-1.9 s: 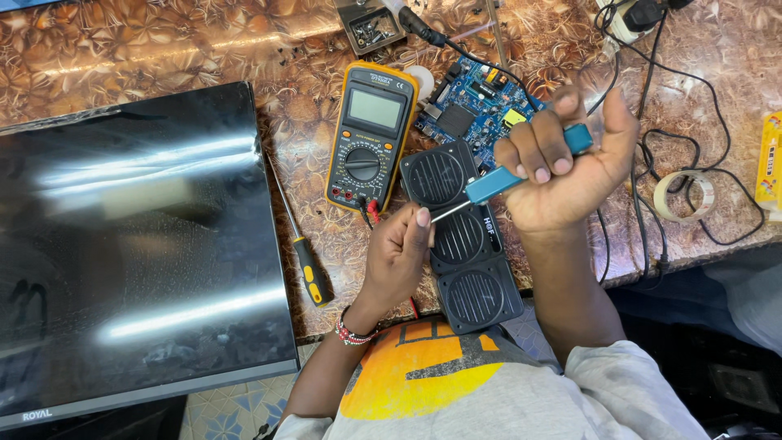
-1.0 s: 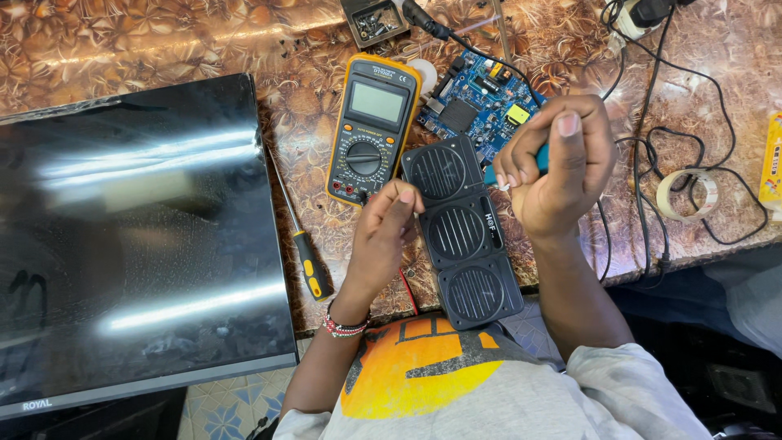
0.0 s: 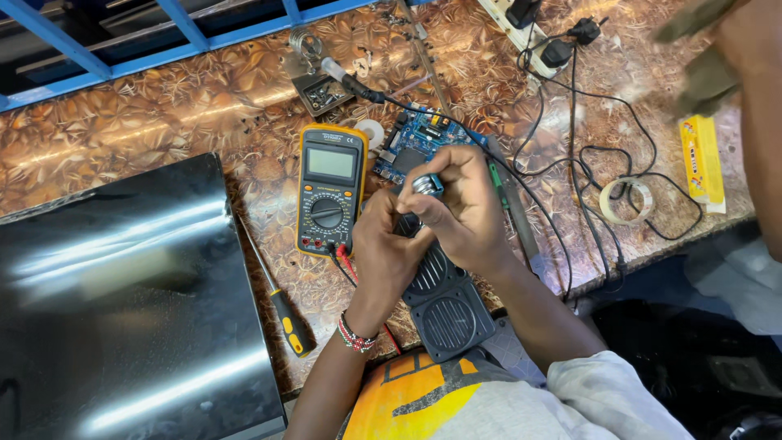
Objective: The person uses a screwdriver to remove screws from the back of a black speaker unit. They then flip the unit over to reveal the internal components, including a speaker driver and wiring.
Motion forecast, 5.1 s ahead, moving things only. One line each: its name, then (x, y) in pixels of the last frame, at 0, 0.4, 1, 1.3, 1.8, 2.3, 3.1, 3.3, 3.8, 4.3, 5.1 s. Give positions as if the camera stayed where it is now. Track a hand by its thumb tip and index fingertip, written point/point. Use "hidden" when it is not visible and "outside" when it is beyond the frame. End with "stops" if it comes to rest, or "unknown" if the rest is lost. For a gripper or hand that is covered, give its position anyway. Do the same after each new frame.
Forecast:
teal multi-bit screwdriver: (425, 188) (457, 194) (451, 186) (441, 182) (427, 194) (438, 185) (450, 164) (440, 155) (437, 161) (413, 144) (403, 152)
left hand: (430, 213)/(402, 221) (435, 222)/(437, 194) (421, 217)/(433, 219) (421, 217)/(436, 209) (430, 222)/(417, 222) (422, 217)/(424, 209) (370, 200)/(376, 217) (348, 216)/(350, 217) (380, 186)/(398, 176) (397, 186)/(411, 178) (399, 184)/(383, 194)
right hand: (411, 197)/(431, 168) (465, 146)/(425, 171) (471, 180)/(447, 159) (475, 147)/(416, 170) (424, 203)/(442, 164) (486, 161)/(417, 159) (476, 141)/(443, 150) (457, 125)/(429, 139) (451, 130)/(422, 148) (390, 125)/(379, 150) (382, 155)/(404, 132)

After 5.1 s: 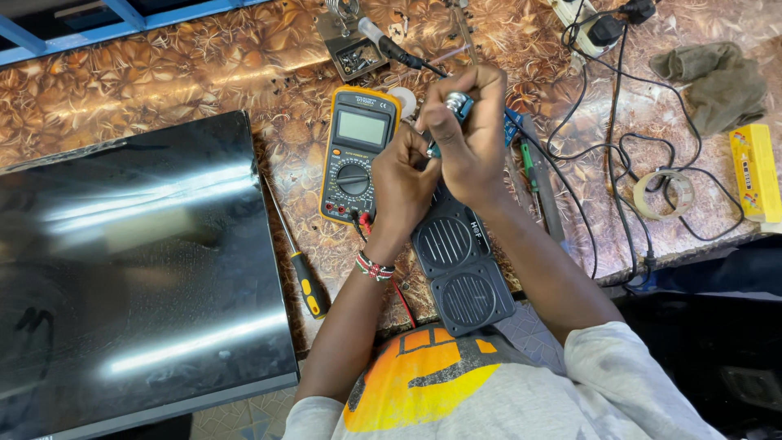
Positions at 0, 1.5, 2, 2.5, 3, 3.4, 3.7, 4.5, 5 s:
teal multi-bit screwdriver: (453, 112) (457, 129) (455, 132) (444, 138) (445, 128) (477, 123) (489, 132) (397, 141) (386, 144)
left hand: (435, 155)/(420, 163) (436, 163)/(447, 147) (434, 158)/(444, 144) (446, 157)/(434, 160) (450, 177)/(435, 154) (436, 167)/(433, 163) (391, 157)/(400, 163) (389, 179)/(401, 169) (391, 172)/(406, 160)
right hand: (432, 113)/(455, 93) (502, 97)/(453, 89) (509, 101)/(447, 93) (448, 105)/(464, 97) (479, 96)/(454, 94) (515, 82)/(460, 100) (531, 90)/(470, 115) (409, 103)/(375, 128) (358, 113)/(349, 153)

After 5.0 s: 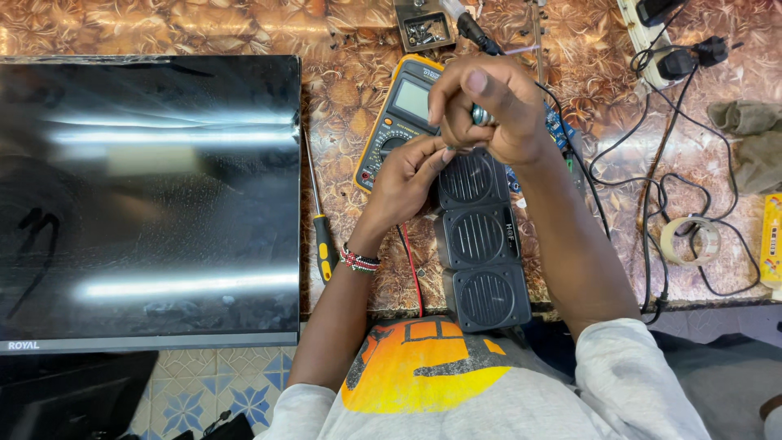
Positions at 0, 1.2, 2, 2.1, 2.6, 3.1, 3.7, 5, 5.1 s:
teal multi-bit screwdriver: (479, 117) (456, 145) (461, 127) (479, 119) (659, 124) (608, 211) (545, 241) hidden hidden
left hand: (450, 152)/(466, 144) (455, 153)/(434, 164) (455, 167)/(440, 148) (452, 163)/(444, 153) (452, 156)/(440, 160) (445, 159)/(439, 161) (453, 152)/(436, 155) (439, 157)/(440, 194) (423, 167)/(424, 208)
right hand: (466, 76)/(432, 118) (447, 134)/(475, 106) (510, 85)/(449, 94) (515, 68)/(455, 101) (754, 100)/(672, 93) (674, 199)/(632, 187) (538, 252)/(551, 239) (454, 305)/(500, 220) (454, 301)/(493, 221)

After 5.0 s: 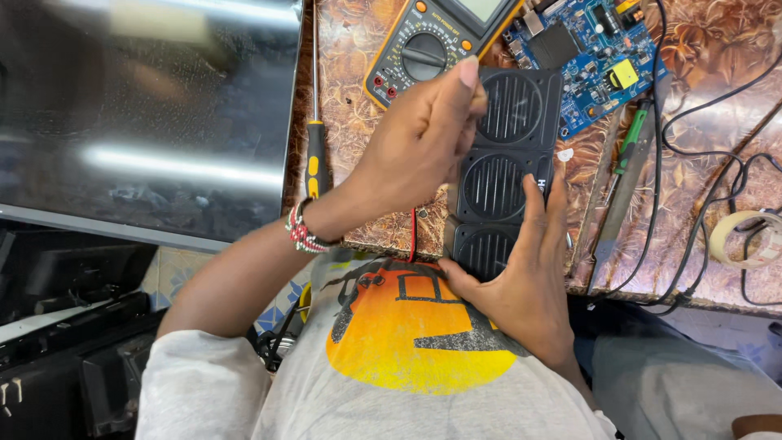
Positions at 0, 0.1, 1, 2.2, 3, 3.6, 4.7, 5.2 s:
black speaker housing: (495, 189) (491, 187) (483, 184) (470, 186) (498, 183) (502, 172) stops
black speaker grille panel with driver: (500, 187) (496, 184) (502, 180) (521, 175) (588, 177) (580, 166) (458, 174) (438, 163)
left hand: (466, 71)/(457, 128) (442, 83)/(432, 143) (458, 170)/(452, 133) (460, 174)/(445, 118) (459, 172)/(444, 119) (463, 165)/(466, 146) (449, 163)/(450, 201) (429, 171)/(445, 204)
right hand: (445, 265)/(529, 177) (446, 259)/(520, 176) (466, 206)/(541, 147) (489, 213)/(551, 146) (619, 209)/(579, 211) (587, 203)/(569, 166) (458, 268)/(439, 209) (417, 334)/(413, 226)

